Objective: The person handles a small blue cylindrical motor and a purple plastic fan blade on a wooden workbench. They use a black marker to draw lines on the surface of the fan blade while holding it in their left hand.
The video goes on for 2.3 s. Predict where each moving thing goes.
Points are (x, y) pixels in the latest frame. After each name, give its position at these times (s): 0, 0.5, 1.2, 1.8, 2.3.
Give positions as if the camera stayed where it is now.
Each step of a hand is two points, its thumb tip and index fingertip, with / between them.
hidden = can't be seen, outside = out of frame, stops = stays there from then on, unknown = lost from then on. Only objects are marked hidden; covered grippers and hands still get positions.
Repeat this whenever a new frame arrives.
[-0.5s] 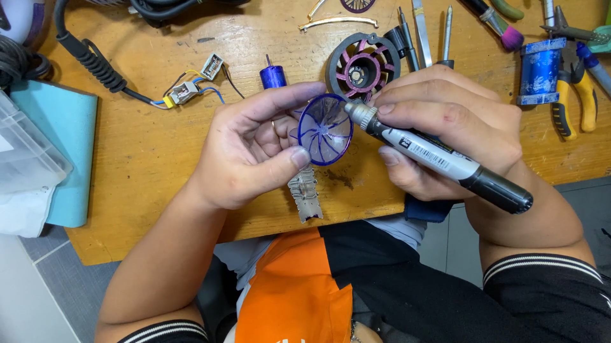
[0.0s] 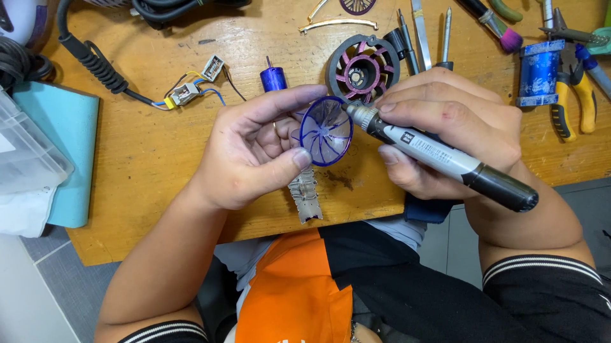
purple plastic fan blade disc: (327, 131) (326, 117) (332, 122) stops
black and grey marker: (441, 158) (484, 147) (449, 126) (447, 131) (455, 132)
left hand: (309, 157)/(319, 91) (312, 154)/(309, 89) (322, 158)/(312, 105) stops
right hand: (378, 147)/(381, 115) (406, 142)/(415, 105) (378, 138)/(387, 90) (374, 143)/(381, 99) (383, 141)/(393, 89)

